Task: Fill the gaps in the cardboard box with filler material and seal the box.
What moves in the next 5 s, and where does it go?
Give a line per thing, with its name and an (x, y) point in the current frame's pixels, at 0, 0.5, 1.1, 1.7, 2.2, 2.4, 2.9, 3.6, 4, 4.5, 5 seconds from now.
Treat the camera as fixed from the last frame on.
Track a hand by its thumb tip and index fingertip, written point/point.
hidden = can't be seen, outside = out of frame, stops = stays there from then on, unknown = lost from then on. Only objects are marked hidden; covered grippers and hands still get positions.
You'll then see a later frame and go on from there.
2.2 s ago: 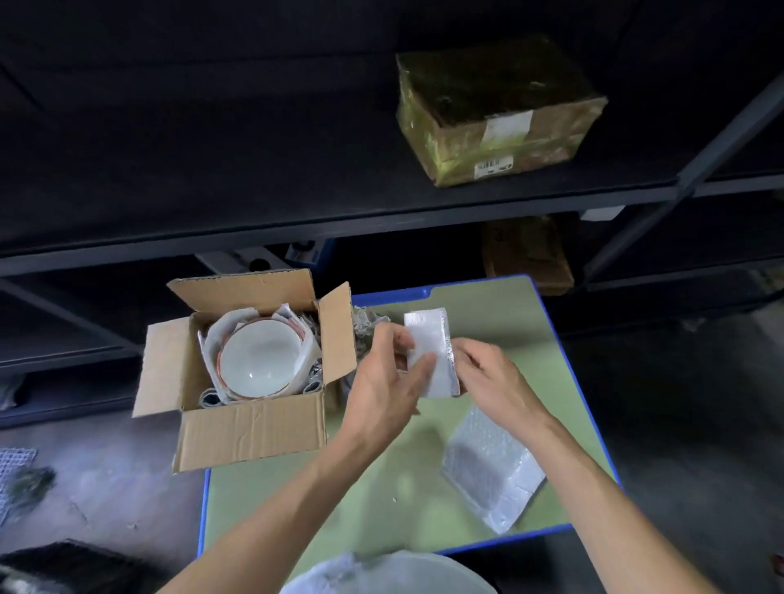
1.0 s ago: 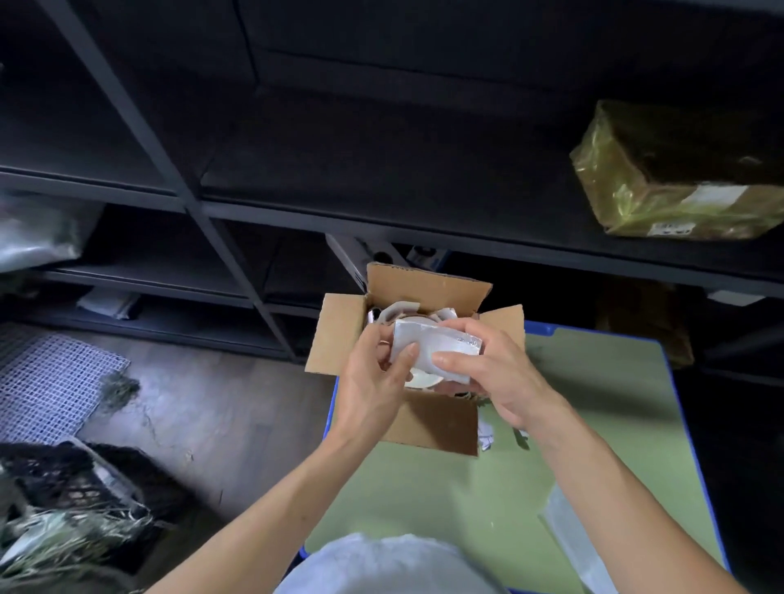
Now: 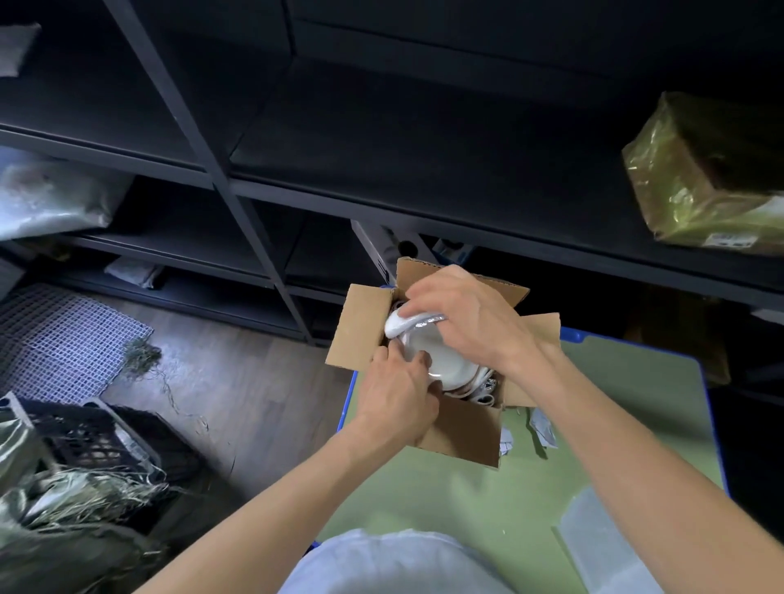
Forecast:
folded white bubble wrap: (409, 322) (400, 332) (400, 342) (403, 352) (400, 358) (400, 357) (397, 357) (397, 356) (399, 352) stops
left hand: (433, 378)/(421, 359) (425, 388)/(422, 351) (422, 383)/(413, 354) (381, 302)/(393, 309) (402, 309)/(413, 306) (401, 304)/(404, 308) (393, 284)/(397, 295) (403, 297)/(398, 307) (396, 300)/(383, 310) (389, 295)/(396, 303) (397, 292)/(384, 304)
right hand: (449, 317)/(405, 315) (432, 318)/(395, 326) (424, 326)/(393, 339) (436, 334)/(391, 347) (423, 346)/(394, 350) (421, 349)/(397, 353) (430, 356)/(412, 366) (419, 356)/(405, 360) (411, 325)/(396, 317) (425, 335)/(392, 331) (416, 342)/(399, 325)

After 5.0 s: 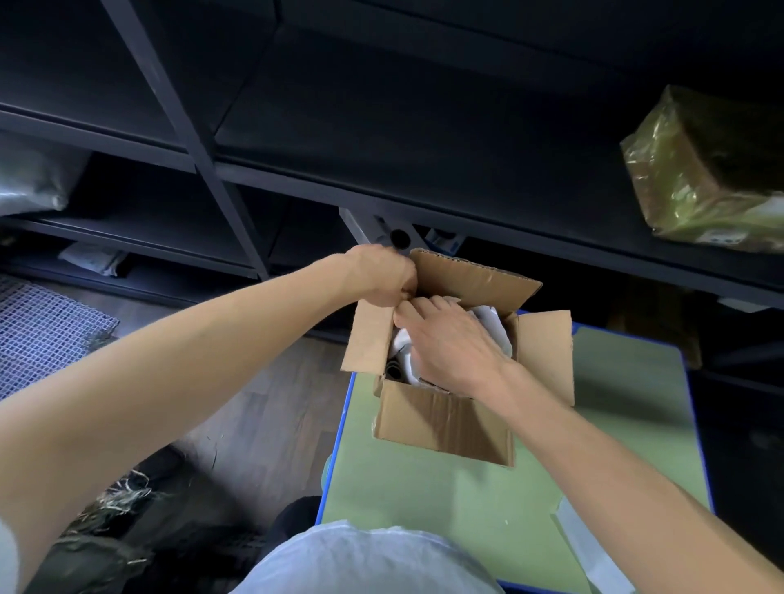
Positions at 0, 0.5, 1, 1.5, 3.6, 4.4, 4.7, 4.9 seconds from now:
left hand: (404, 290)/(390, 302) (399, 328)/(391, 336) (398, 337)/(390, 346) (386, 342)/(388, 342) (389, 337)/(389, 339) (387, 345)/(386, 347) (380, 350)/(384, 353) (381, 351)/(388, 352)
right hand: (426, 343)/(407, 325) (418, 345)/(406, 339) (439, 312)/(407, 300) (412, 324)/(405, 326) (411, 320)/(411, 326) (428, 326)/(419, 308) (411, 331)/(411, 334) (410, 331)/(410, 338)

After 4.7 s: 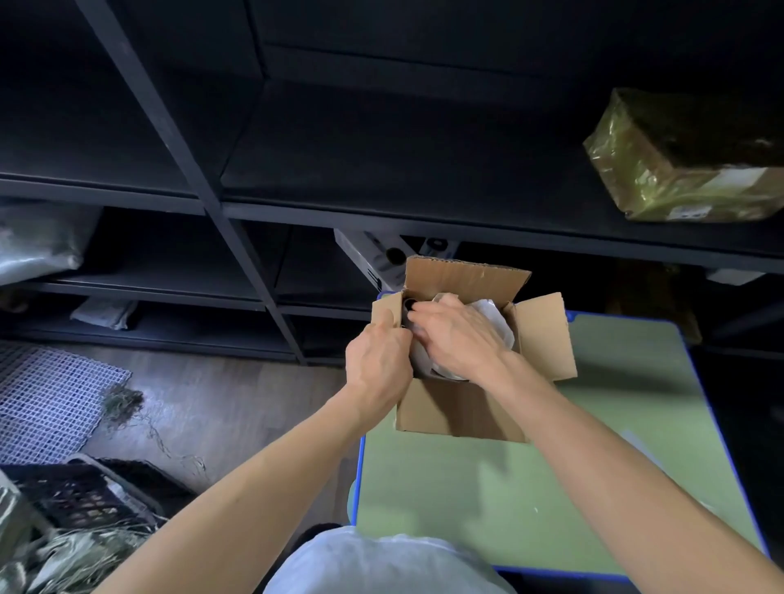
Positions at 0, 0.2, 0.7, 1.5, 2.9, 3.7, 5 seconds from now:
crumpled paper wad: hidden hidden hidden hidden (548, 384) (558, 403) (491, 370)
left hand: (393, 350)/(397, 353) (394, 350)/(400, 352) (403, 350)/(401, 367) (395, 355)/(393, 352) (572, 439)/(555, 422) (564, 426)/(541, 382) (504, 377)/(487, 364)
right hand: (419, 329)/(419, 333) (418, 330)/(419, 337) (415, 307)/(409, 308) (455, 337)/(439, 321) (597, 449)/(582, 421) (562, 405)/(562, 405) (493, 364)/(497, 356)

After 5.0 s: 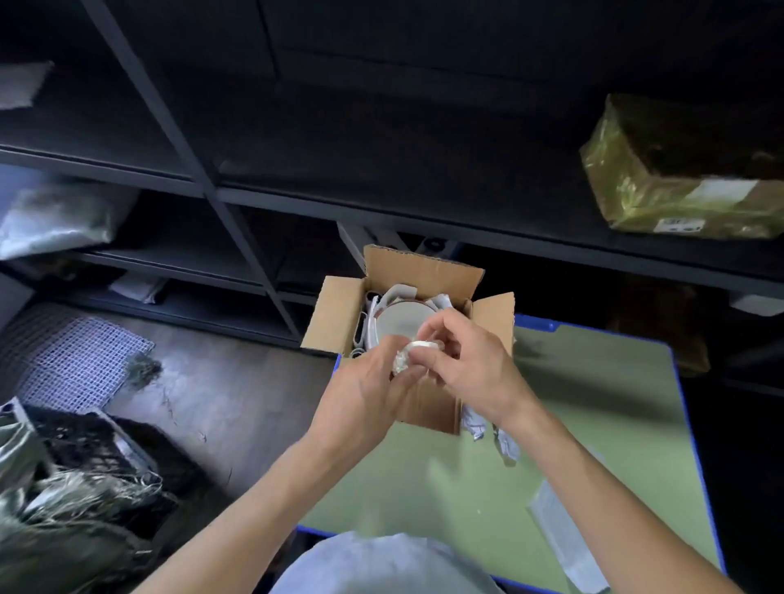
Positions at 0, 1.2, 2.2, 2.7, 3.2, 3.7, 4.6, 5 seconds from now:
crumpled paper wad: (412, 355) (377, 293) stops
crumpled paper wad: (505, 337) (505, 337) (505, 337) (505, 337) (505, 337) (505, 337) (522, 364) (542, 385)
left hand: (420, 362)/(412, 350) (361, 292)/(362, 290) (366, 286)/(368, 294) (375, 320)/(375, 328) (520, 412)/(518, 408) (520, 420)/(513, 383) (492, 407)/(496, 380) (528, 392)/(525, 364)
right hand: (410, 348)/(420, 342) (388, 285)/(380, 282) (411, 311)/(390, 291) (428, 329)/(411, 309) (542, 376)/(524, 352) (543, 410)/(532, 381) (528, 369)/(515, 353) (541, 388)/(537, 373)

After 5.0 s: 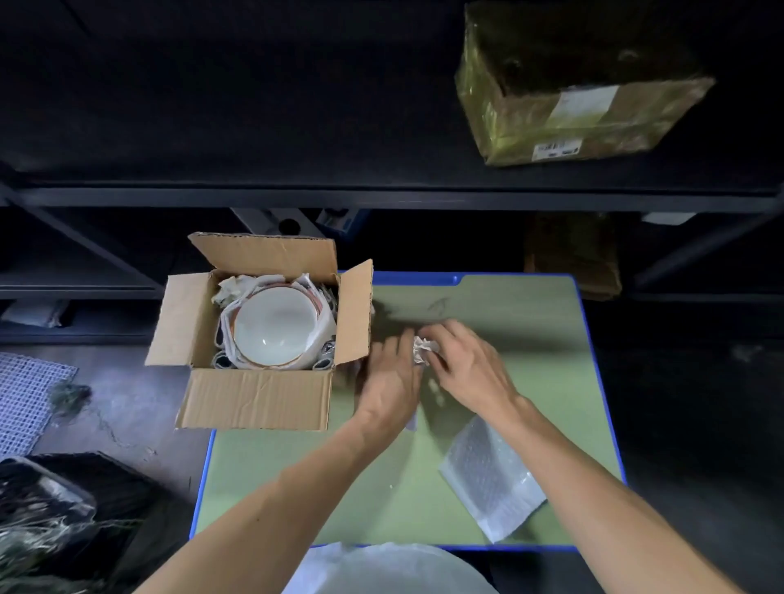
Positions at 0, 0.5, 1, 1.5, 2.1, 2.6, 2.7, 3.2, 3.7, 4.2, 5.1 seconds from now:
crumpled paper wad: (424, 350) (424, 386) (399, 391) (234, 344) (202, 341) (212, 347) (215, 348) (219, 354) stops
left hand: (416, 358)/(411, 330) (397, 398)/(413, 382) (394, 407)/(398, 379) (222, 343)/(230, 332) (177, 318)/(196, 306) (200, 327)/(208, 326) (200, 333)/(210, 330) (213, 344)/(213, 327) (208, 328)/(202, 338) (201, 324)/(204, 330) (195, 341)/(198, 344)
right hand: (428, 352)/(424, 337) (424, 387)/(429, 383) (404, 386)/(392, 364) (244, 353)/(254, 344) (200, 337)/(202, 330) (207, 348)/(218, 333) (211, 352)/(219, 339) (214, 360)/(215, 360) (196, 371)/(206, 361) (198, 366)/(230, 370) (197, 370)/(227, 372)

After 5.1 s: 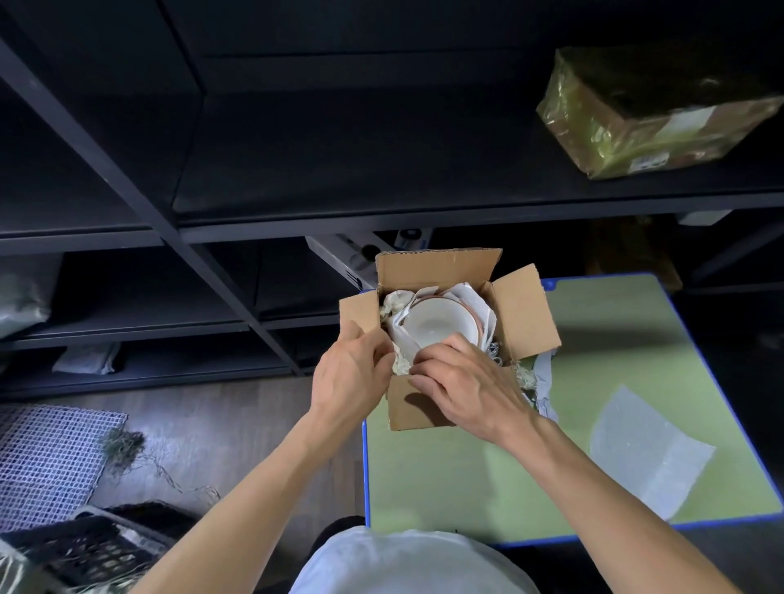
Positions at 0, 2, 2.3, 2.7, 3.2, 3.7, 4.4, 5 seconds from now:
crumpled paper wad: (524, 378) (524, 378) (536, 372) (551, 386) (602, 401) (534, 365) (491, 354) (494, 354)
left hand: (385, 350)/(384, 354) (546, 406)/(539, 399) (547, 394)/(533, 362) (550, 396)/(538, 362) (609, 398)/(599, 400) (523, 364)/(523, 364) (474, 358)/(477, 354) (478, 353)/(473, 352)
right hand: (412, 373)/(417, 377) (582, 393)/(566, 370) (551, 391)/(534, 365) (564, 383)/(551, 375) (615, 383)/(595, 380) (539, 362)/(533, 352) (497, 343)/(479, 339) (509, 338)/(495, 345)

